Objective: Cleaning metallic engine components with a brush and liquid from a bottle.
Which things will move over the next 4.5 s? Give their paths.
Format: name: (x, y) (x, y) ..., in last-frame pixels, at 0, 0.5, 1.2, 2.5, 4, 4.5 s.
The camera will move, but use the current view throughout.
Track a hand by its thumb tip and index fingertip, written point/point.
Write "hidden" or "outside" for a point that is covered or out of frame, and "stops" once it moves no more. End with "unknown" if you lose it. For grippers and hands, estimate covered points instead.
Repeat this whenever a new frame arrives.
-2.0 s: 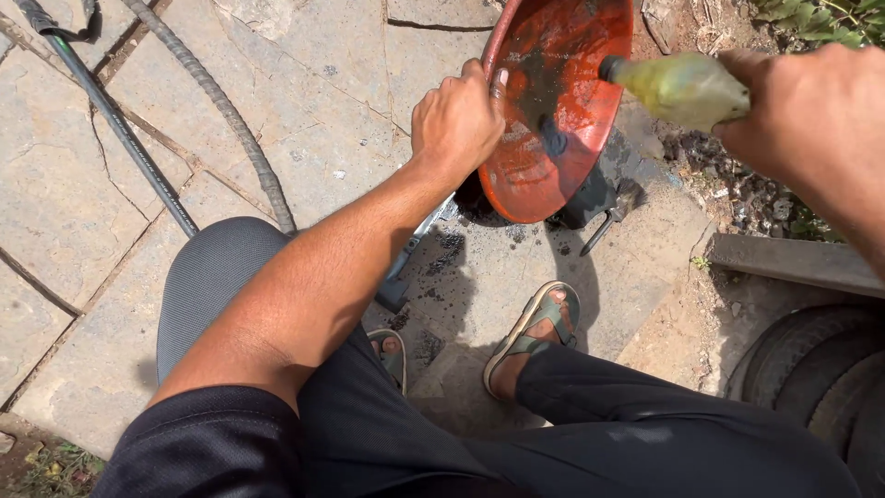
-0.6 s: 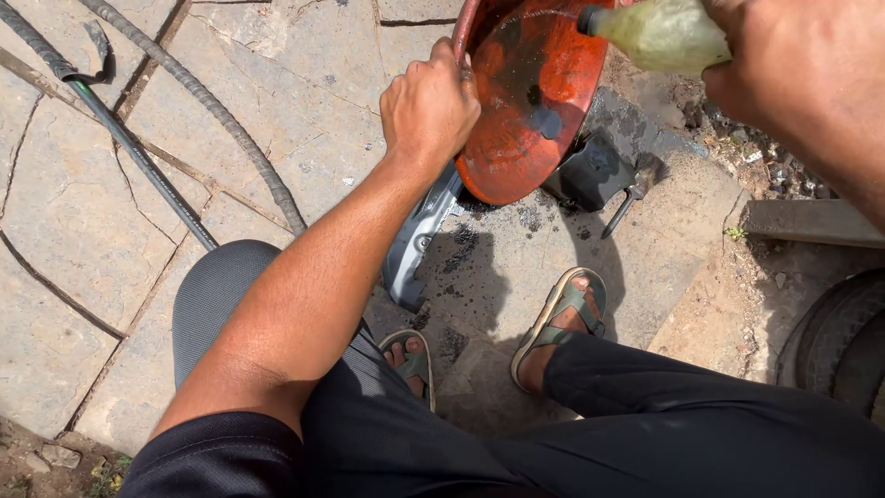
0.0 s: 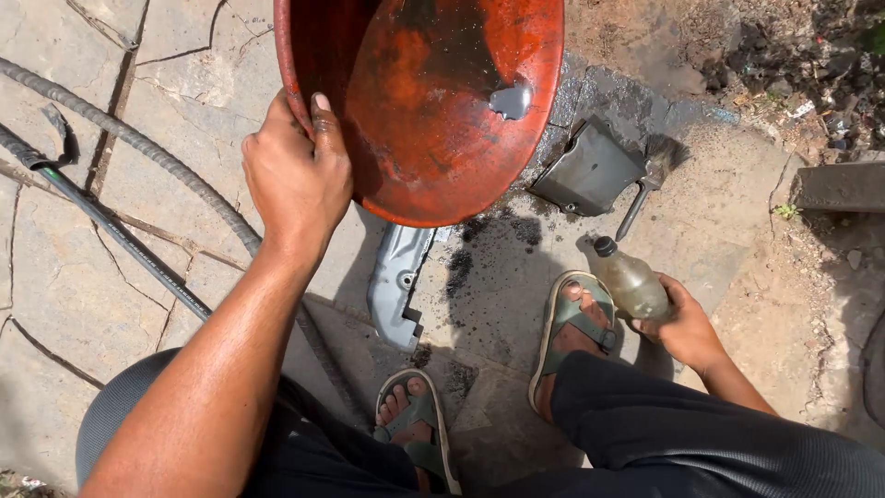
red-orange round basin: (422, 86) outside outside outside outside outside
plastic squirt bottle with black cap: (633, 286) (716, 321) stops
dark-handled paintbrush: (649, 181) (667, 174) hidden hidden hidden outside
left hand: (325, 97)/(320, 99) outside outside outside outside outside
right hand: (637, 322)/(651, 272) (648, 201)/(668, 201) outside unknown

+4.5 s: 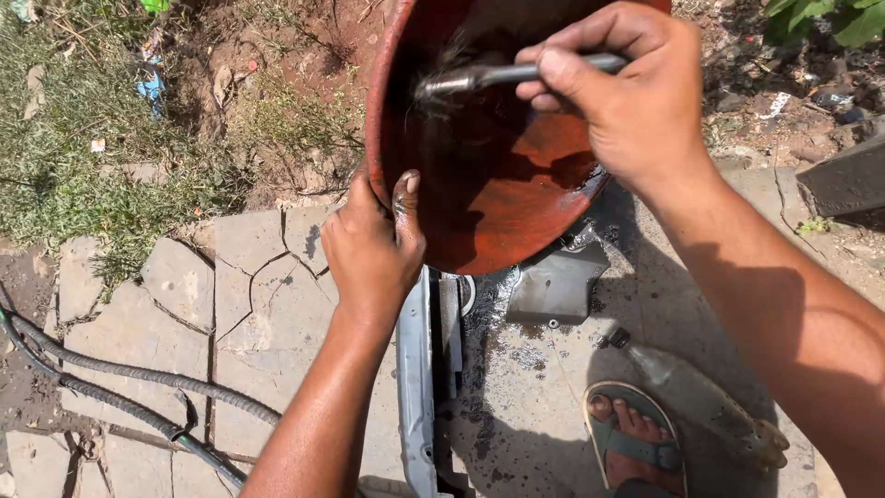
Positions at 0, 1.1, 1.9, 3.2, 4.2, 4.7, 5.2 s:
red-orange round basin: (498, 138) (507, 139) (392, 152) (328, 222) (343, 239) (354, 242) (361, 255)
plastic squirt bottle with black cap: (698, 394) (698, 394) (698, 394) (597, 234) (368, 387) (408, 244) (416, 252)
dark-handled paintbrush: (484, 77) hidden hidden (593, 371) stops
left hand: (406, 177)/(381, 179) (424, 181)/(403, 126) (309, 208)/(290, 204) (274, 268)/(267, 268) (290, 258)/(283, 271) (293, 258)/(285, 273) (296, 261)/(287, 272)
right hand: (552, 58)/(549, 57) (518, 225)/(516, 218) (700, 136)/(700, 140) (617, 276)/(603, 187) (432, 284)/(390, 240) (491, 205)/(481, 165) (472, 232)/(481, 213)

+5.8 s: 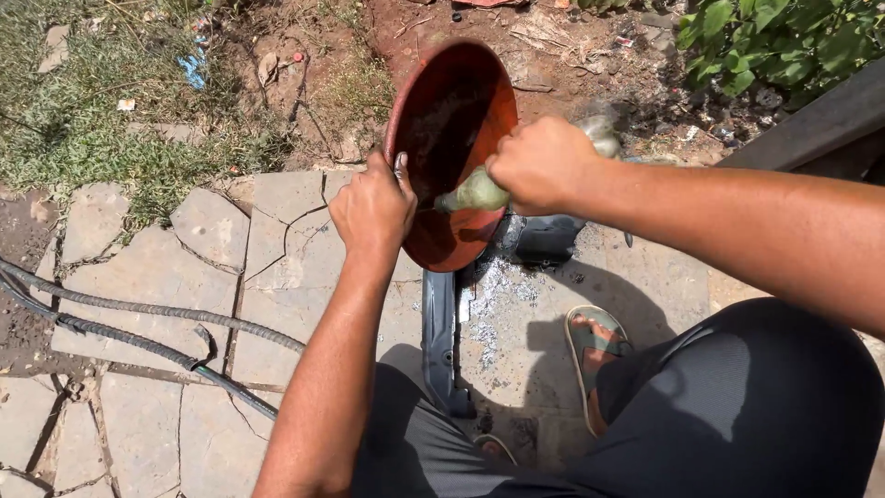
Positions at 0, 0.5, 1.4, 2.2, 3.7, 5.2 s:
red-orange round basin: (451, 149) (460, 147) (465, 158) (476, 131) (462, 100) (432, 125)
plastic squirt bottle with black cap: (512, 176) (511, 187) (548, 95) (575, 102) (595, 62) (515, 103)
left hand: (404, 164)/(382, 172) (410, 161)/(386, 167) (414, 156)/(389, 163) (414, 143)/(399, 113) (398, 122)/(387, 81) (390, 138)/(375, 102)
right hand: (528, 172)/(529, 159) (525, 184)/(525, 168) (533, 132)/(533, 112) (561, 125)/(562, 110) (562, 95)/(575, 83) (521, 124)/(524, 106)

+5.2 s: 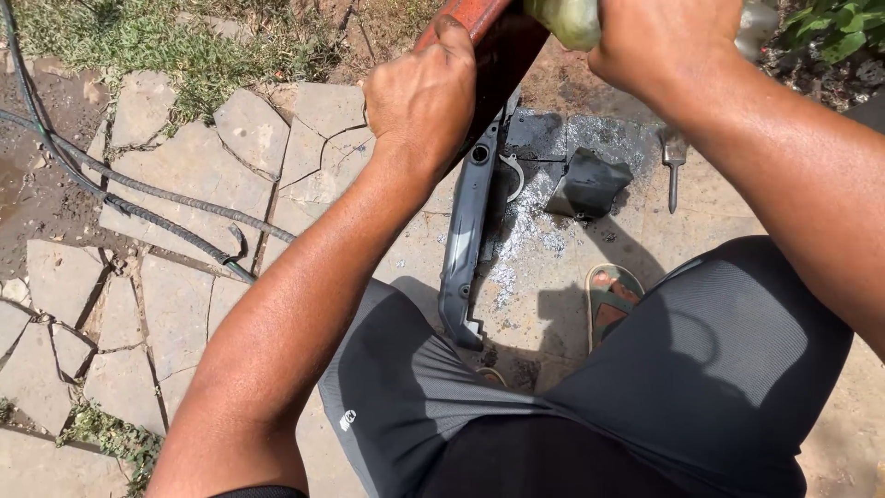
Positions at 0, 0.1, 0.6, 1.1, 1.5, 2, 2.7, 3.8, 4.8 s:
red-orange round basin: (495, 48) (501, 31) (503, 46) (501, 48) (497, 39) (496, 46) (491, 55) (482, 51) (490, 64)
plastic squirt bottle with black cap: (608, 19) (561, 83) (656, 2) outside (577, 146) (612, 106) outside (704, 23) outside
left hand: (444, 59)/(434, 12) (443, 58)/(433, 10) (446, 47)/(433, 9) (445, 42)/(435, 10) (437, 34)/(429, 26) (438, 33)/(425, 8) (438, 40)/(430, 31) (432, 52)/(423, 32) (434, 59)/(429, 56)
right hand: (596, 59)/(604, 36) (566, 108)/(578, 85) (616, 50)/(632, 30) (640, 46)/(662, 18) (589, 142)/(587, 130) (623, 121)/(624, 113) (681, 46)/(690, 5) (699, 58)/(714, 30) (699, 1)/outside

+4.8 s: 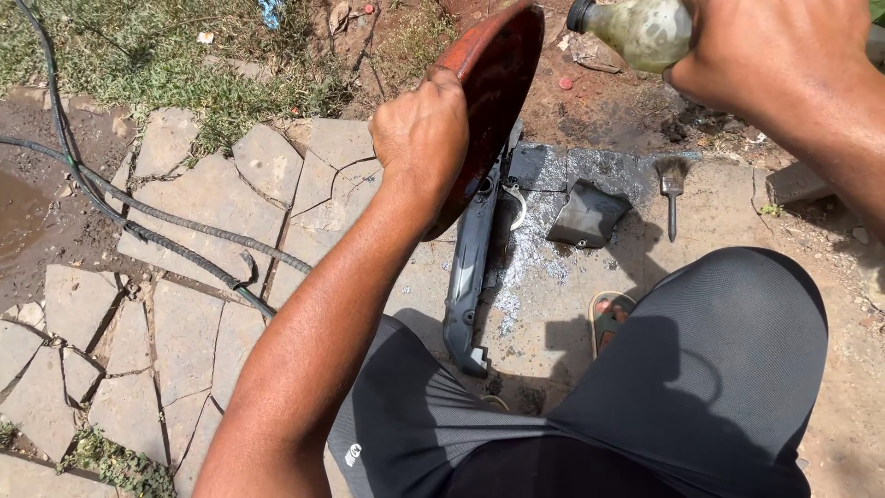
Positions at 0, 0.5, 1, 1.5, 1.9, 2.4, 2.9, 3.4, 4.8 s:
red-orange round basin: (491, 100) (492, 103) (490, 105) (491, 109) (496, 107) (494, 110) (495, 110) (499, 111) (401, 153)
plastic squirt bottle with black cap: (698, 32) (669, 60) (599, 194) (627, 192) (642, 194) (626, 212) (637, 196) (713, 129) (761, 141)
left hand: (439, 95)/(435, 92) (438, 94)/(429, 77) (435, 86)/(430, 80) (439, 78)/(431, 67) (441, 80)/(433, 71) (441, 77)/(436, 71) (442, 80)/(434, 72) (441, 100)/(435, 88) (503, 256)/(490, 238)
right hand: (682, 49)/(709, 15) (664, 90)/(672, 51) (618, 213)/(590, 179) (632, 209)/(618, 182) (650, 216)/(645, 193) (632, 229)/(617, 198) (643, 215)/(637, 194) (674, 148)/(714, 87) (757, 148)/(769, 120)

